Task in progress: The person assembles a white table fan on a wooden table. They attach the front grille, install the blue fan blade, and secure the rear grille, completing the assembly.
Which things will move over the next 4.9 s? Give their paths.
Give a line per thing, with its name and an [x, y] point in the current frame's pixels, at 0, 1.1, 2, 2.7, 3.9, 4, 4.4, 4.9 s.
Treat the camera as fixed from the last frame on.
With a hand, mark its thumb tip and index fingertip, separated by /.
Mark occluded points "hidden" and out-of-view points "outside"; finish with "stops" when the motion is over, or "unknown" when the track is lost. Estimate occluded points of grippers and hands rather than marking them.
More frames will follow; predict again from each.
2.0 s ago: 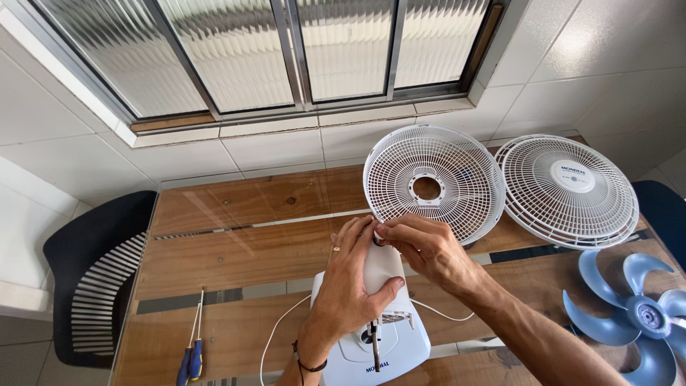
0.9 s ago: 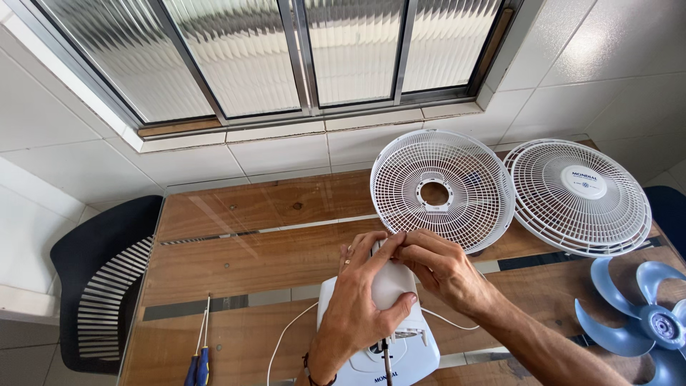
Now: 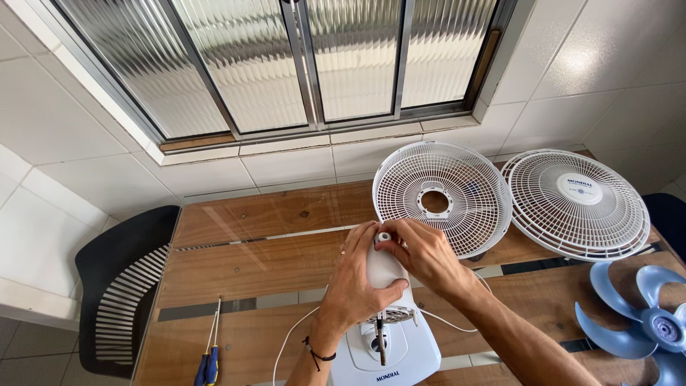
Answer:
white fan body with motor and base: [384, 316] [380, 311] [382, 311] [382, 313] [392, 314] [395, 310] [418, 313] [431, 316]
left hand: [403, 283]/[376, 226] [402, 283]/[376, 223] [399, 281]/[371, 223] [400, 283]/[372, 223] [378, 304]/[361, 217] [368, 285]/[338, 210] [308, 289]/[292, 259] [302, 322]/[313, 320]
right hand: [380, 244]/[383, 226] [376, 239]/[381, 221] [385, 237]/[385, 226] [384, 240]/[384, 218] [369, 326]/[377, 309] [378, 325]/[390, 304] [411, 333]/[400, 293] [424, 327]/[410, 307]

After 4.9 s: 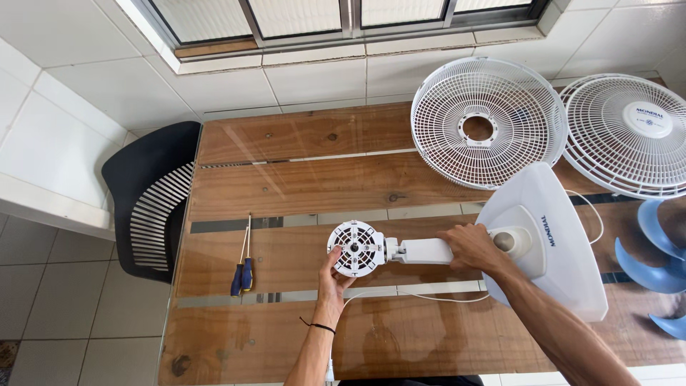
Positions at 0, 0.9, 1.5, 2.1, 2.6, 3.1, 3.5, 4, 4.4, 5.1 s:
white fan body with motor and base: [461, 250] [462, 256] [464, 256] [466, 254] [476, 245] stops
white rear grille with center hole: [480, 128] [480, 128] [480, 128] [480, 128] [480, 128] [480, 128] [480, 128] [484, 122] [488, 104] [430, 37]
left hand: [335, 251]/[344, 249] [340, 252]/[357, 261] [340, 255]/[348, 254] [323, 235]/[327, 221] [474, 189]/[469, 168] [562, 163]/[546, 150] [512, 126]/[484, 117] [431, 148]/[400, 146] [432, 150]/[422, 145] [350, 122]/[333, 111]
right hand: [457, 260]/[443, 240] [455, 262]/[440, 243] [449, 274]/[425, 230] [435, 271]/[433, 236] [539, 277]/[564, 231] [636, 246]/[658, 211] [573, 174]/[594, 143] [545, 165]/[571, 154] [549, 154]/[566, 137] [540, 104]/[557, 72]

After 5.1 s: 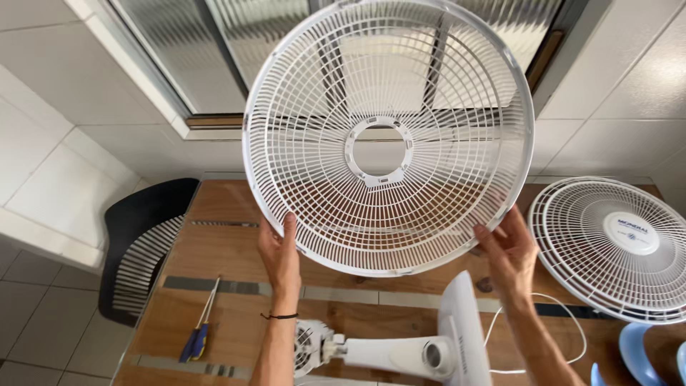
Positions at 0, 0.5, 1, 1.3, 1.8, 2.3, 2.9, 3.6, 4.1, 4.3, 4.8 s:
white rear grille with center hole: [381, 148] [294, 277] [295, 324] [297, 342] [300, 353] [298, 352] [299, 348] [297, 347] [299, 347] [298, 349] [298, 343]
left hand: [290, 218]/[281, 203] [156, 290]/[193, 278] outside/[229, 375] [200, 385]/[213, 359] [206, 374]/[221, 359] [204, 370]/[220, 362] [213, 370]/[228, 366] [205, 366]/[224, 359] [208, 364]/[229, 360] [208, 370]/[225, 361] [203, 352]/[218, 342]
right hand: [479, 228]/[499, 198] [415, 276]/[421, 236] [369, 361]/[386, 329] [391, 376]/[400, 341] [398, 384]/[405, 345] [395, 381]/[405, 340] [393, 369]/[400, 330] stops

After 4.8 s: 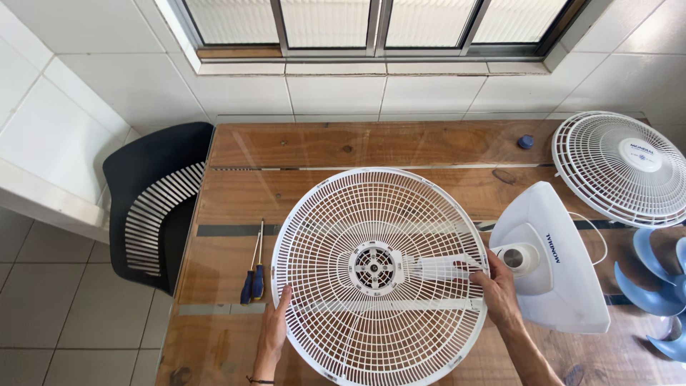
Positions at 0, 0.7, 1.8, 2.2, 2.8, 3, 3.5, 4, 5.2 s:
left hand: [285, 287]/[287, 282] [376, 315]/[357, 244] [374, 308]/[360, 240] [373, 306]/[363, 240] [374, 306]/[363, 240] [375, 305]/[364, 238] [371, 305]/[363, 239] stops
right hand: [474, 276]/[473, 245] [395, 311]/[388, 248] [385, 307]/[380, 244] [382, 301]/[376, 245] [386, 302]/[376, 245] [386, 302]/[377, 245] [387, 302]/[377, 247] [379, 293]/[376, 245] [384, 291]/[377, 247]

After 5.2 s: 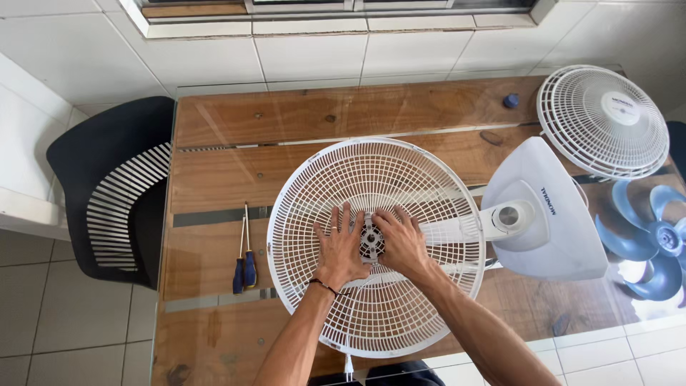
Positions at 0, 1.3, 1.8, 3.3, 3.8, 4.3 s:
left hand: [366, 276]/[360, 216] [379, 262]/[390, 229] [384, 263]/[392, 228] [348, 254]/[350, 235] [361, 268]/[348, 219] [371, 272]/[360, 210]
right hand: [383, 264]/[372, 221] [398, 246]/[395, 221] [400, 244]/[399, 221] [349, 251]/[371, 210] [362, 262]/[375, 212] [386, 267]/[378, 215]

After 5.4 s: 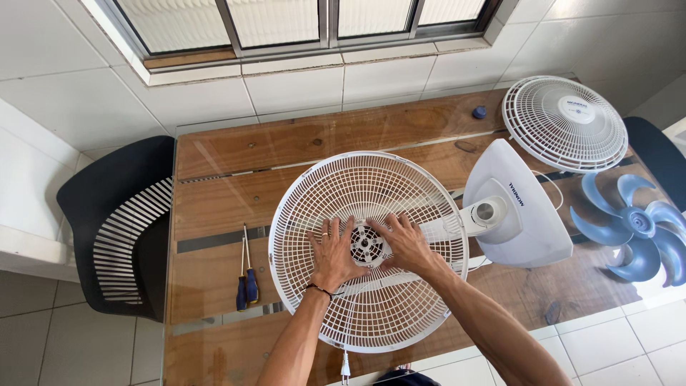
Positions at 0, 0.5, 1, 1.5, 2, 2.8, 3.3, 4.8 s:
white rear grille with center hole: [368, 247] [370, 251] [371, 251] [372, 250] [373, 249] [370, 247] [371, 248] [487, 206]
left hand: [368, 278]/[349, 218] [363, 278]/[348, 229] [363, 276]/[346, 228] [364, 273]/[347, 228] [371, 250]/[368, 244] [372, 245]/[369, 245] [375, 269]/[359, 228] outside
right hand: [385, 269]/[367, 219] [388, 269]/[378, 226] [390, 272]/[380, 226] [390, 270]/[382, 225] [388, 268]/[381, 224] [388, 266]/[381, 224] [388, 269]/[381, 227] [674, 270]/outside

